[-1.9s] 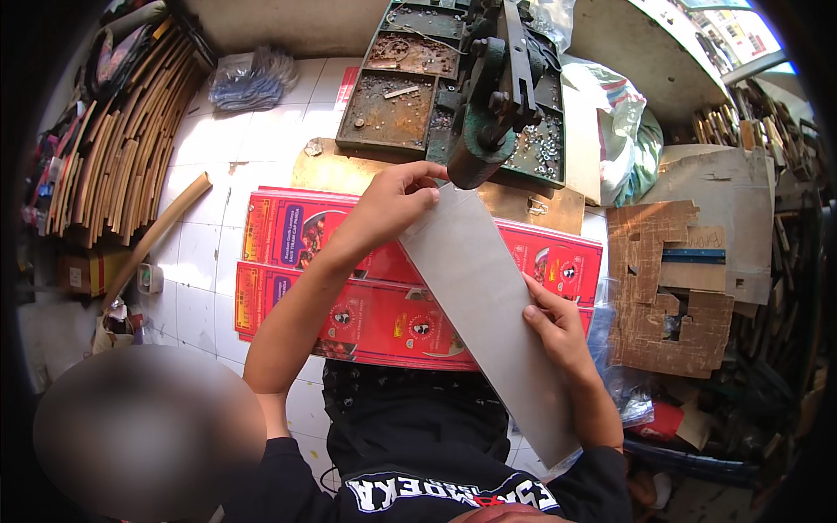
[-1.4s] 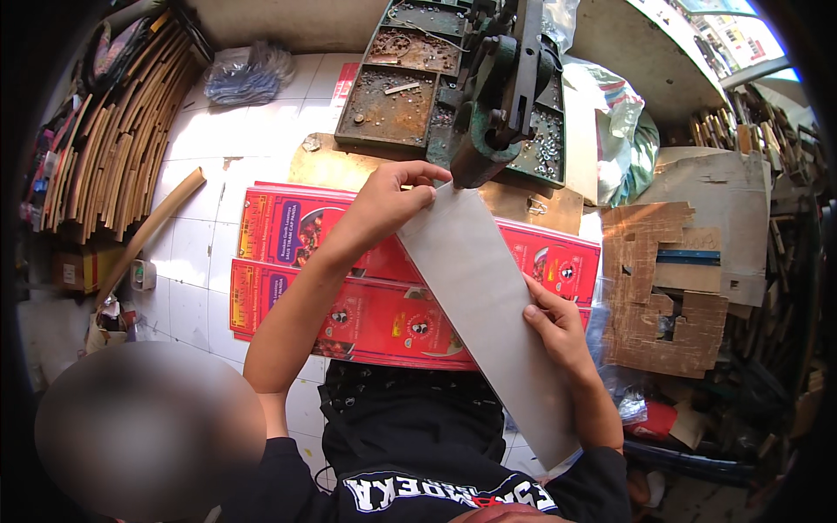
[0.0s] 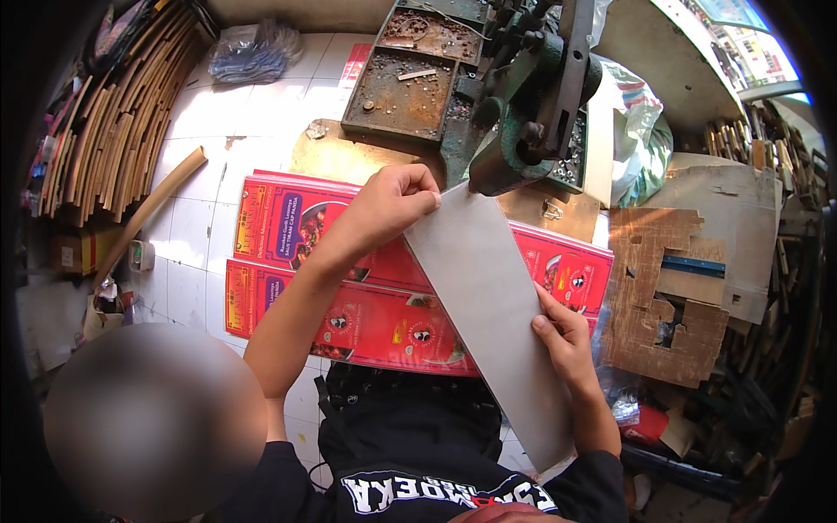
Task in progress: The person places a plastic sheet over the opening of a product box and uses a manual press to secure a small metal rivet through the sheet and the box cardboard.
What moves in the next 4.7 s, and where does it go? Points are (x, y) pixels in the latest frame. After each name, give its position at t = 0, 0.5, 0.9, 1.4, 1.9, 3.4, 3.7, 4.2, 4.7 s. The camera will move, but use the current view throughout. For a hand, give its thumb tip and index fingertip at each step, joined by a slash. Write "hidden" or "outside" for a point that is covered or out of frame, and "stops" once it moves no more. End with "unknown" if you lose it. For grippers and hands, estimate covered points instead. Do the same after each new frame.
long red printed card with grey back and plastic sheet: (494, 314) (489, 331) (455, 360) (435, 404) (418, 385) stops
left hand: (436, 202)/(429, 206) (450, 230)/(450, 225) (442, 283)/(448, 292) (412, 350)/(419, 366) (362, 320)/(369, 318) (331, 301)/(323, 306) (333, 298)/(327, 304) (332, 296)/(329, 304) (337, 298)/(334, 301)
right hand: (536, 319)/(534, 282) (522, 358)/(531, 319) (459, 440)/(463, 428) (446, 463)/(441, 463) (447, 437)/(442, 428) (526, 135)/(524, 134) (535, 135)/(531, 135) (526, 135)/(529, 132) (481, 184)/(486, 177)

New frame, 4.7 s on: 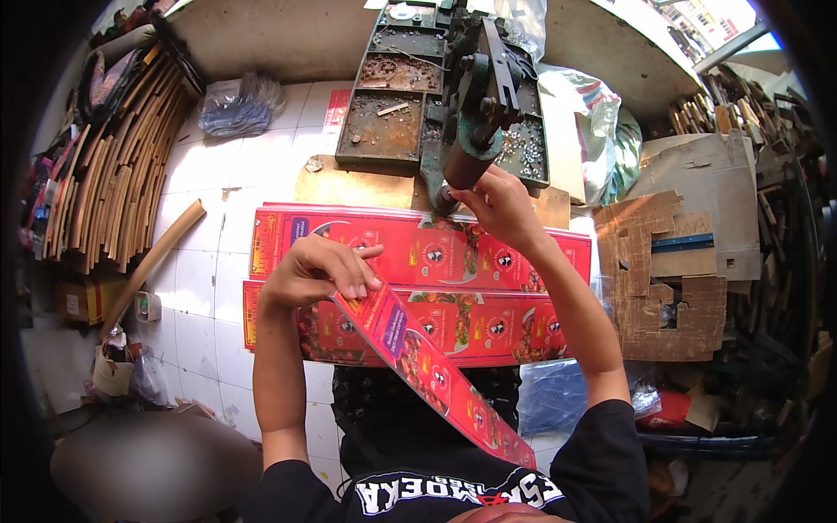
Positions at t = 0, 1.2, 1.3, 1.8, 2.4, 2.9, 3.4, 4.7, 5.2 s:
long red printed card with grey back and plastic sheet: (429, 373) (495, 326) (503, 323) (517, 321) (507, 303) stops
left hand: (346, 297)/(345, 297) (426, 231)/(434, 218) (426, 227)/(435, 216) (445, 223)/(447, 230) (437, 209)/(435, 197) (439, 213)/(430, 193) (441, 214)/(436, 192) (440, 211)/(438, 185) (439, 210)/(435, 185)
right hand: (458, 193)/(461, 186) (538, 373)/(546, 341) (543, 368)/(555, 333) (552, 357)/(563, 319) (543, 335)/(548, 298) stops

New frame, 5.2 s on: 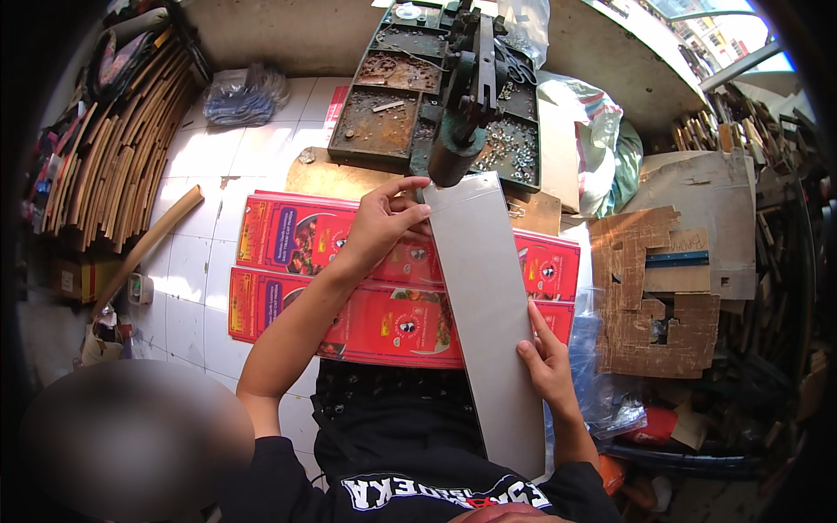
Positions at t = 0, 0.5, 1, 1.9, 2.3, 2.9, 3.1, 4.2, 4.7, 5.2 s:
long red printed card with grey back and plastic sheet: (489, 311) (488, 313) (488, 314) (490, 307) (491, 318) (525, 344) (533, 351) (528, 340) (505, 321) (510, 311)
left hand: (426, 209)/(425, 184) (427, 209)/(427, 183) (427, 209)/(426, 184) (427, 214)/(415, 185) (430, 222)/(428, 202) (399, 293)/(463, 229) (410, 338)/(464, 234) (414, 324)/(465, 211) (407, 251)/(459, 188) (407, 230)/(449, 218)
right hand: (522, 343)/(531, 303) (520, 342)/(532, 303) (521, 342)/(531, 303) (528, 353)/(538, 315) (525, 364)/(528, 338) (584, 392)/(581, 389) (582, 392)/(578, 392) (579, 390)/(573, 394) (557, 383)/(551, 380) (551, 376)/(546, 375)

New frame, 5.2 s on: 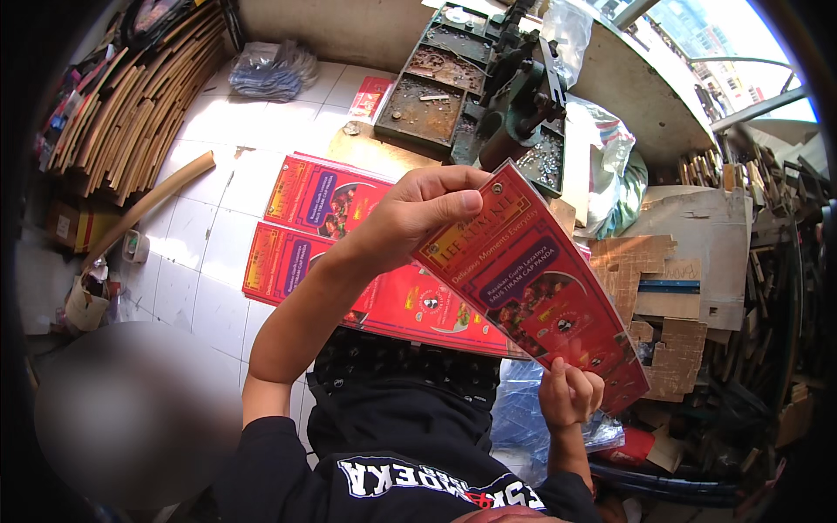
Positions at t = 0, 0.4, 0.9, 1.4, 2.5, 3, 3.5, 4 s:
long red printed card with grey back and plastic sheet: (539, 290) (533, 289) (474, 345) (423, 352) (417, 348) (421, 342) (424, 337) (414, 339)
left hand: (474, 196)/(504, 196) (469, 198)/(488, 188) (435, 313)/(451, 298) (369, 305)/(380, 293) (377, 288)/(371, 285) (374, 284)/(372, 275) (382, 282)/(381, 275) (362, 283)/(365, 276)
right hand: (559, 365)/(557, 360) (547, 361)/(550, 352) (505, 380)/(521, 339) (453, 396)/(453, 376) (443, 389)/(445, 372) (450, 383)/(452, 367) (453, 380)/(457, 364) (444, 384)/(445, 366)

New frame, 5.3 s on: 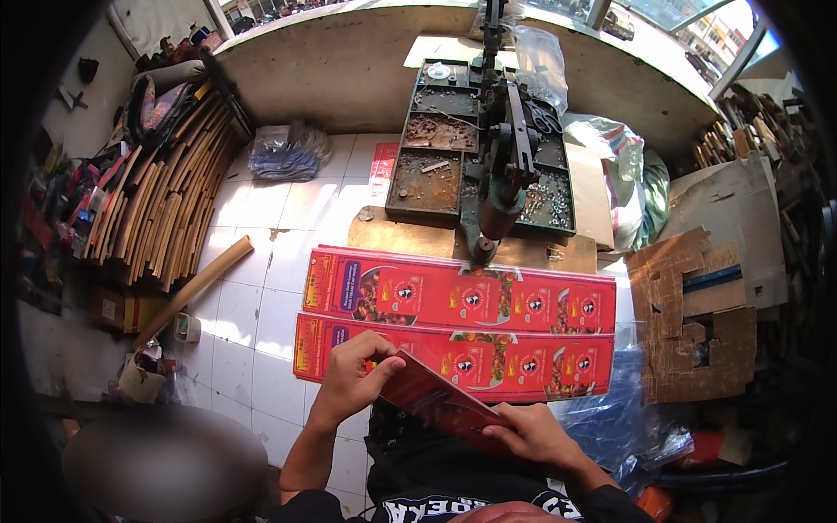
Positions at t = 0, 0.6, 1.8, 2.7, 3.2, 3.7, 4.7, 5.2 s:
long red printed card with grey back and plastic sheet: (445, 403) (447, 405) (469, 392) (489, 382) (495, 382) (493, 383) (485, 382) (481, 382)
left hand: (399, 363)/(390, 354) (397, 353)/(389, 356) (419, 336)/(414, 323) (446, 322)/(442, 311) (460, 328)/(462, 315) (457, 327)/(460, 317) (440, 323)/(443, 317) (435, 325)/(437, 318)
right hand: (487, 434)/(489, 419) (486, 434)/(488, 417) (497, 416)/(504, 401) (516, 406)/(520, 390) (524, 412)/(527, 393) (521, 414)/(525, 395) (514, 414)/(520, 393) (511, 415)/(517, 394)

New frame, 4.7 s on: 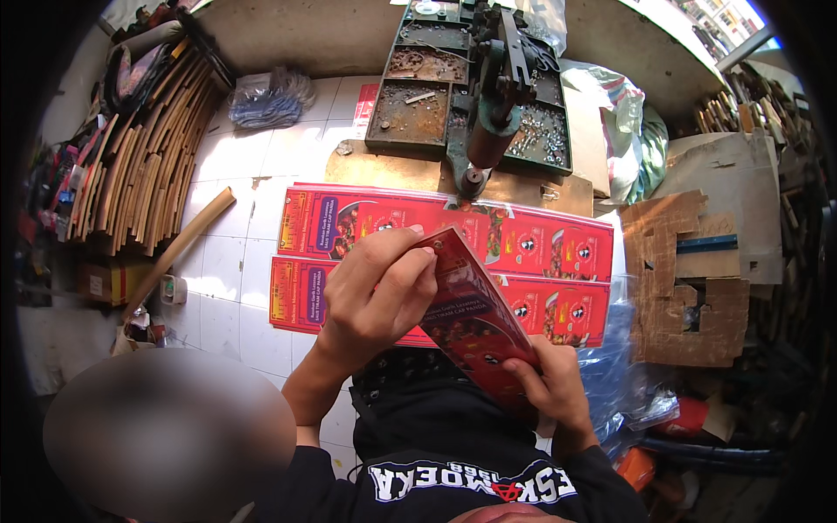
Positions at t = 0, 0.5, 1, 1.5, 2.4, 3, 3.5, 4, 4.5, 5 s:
long red printed card with grey back and plastic sheet: (473, 327) (469, 326) (466, 325) (465, 326) (476, 325) (474, 321) (483, 315) (514, 308) (482, 335) (456, 339)
left hand: (423, 257)/(425, 249) (417, 260)/(419, 250) (410, 259)/(414, 242) (409, 255)/(414, 240) (422, 248)/(432, 235) (420, 251)/(432, 233) (422, 245)/(427, 217) (438, 265)/(444, 236) (396, 309)/(394, 301) (346, 325)/(352, 319)
right hand: (504, 364)/(511, 341) (502, 365)/(508, 341) (499, 364)/(504, 343) (495, 365)/(503, 345) (506, 356)/(513, 341) (500, 352)/(507, 334) (510, 342)/(514, 322) (549, 327)/(543, 310) (527, 355)/(527, 325) (487, 346)/(489, 312)

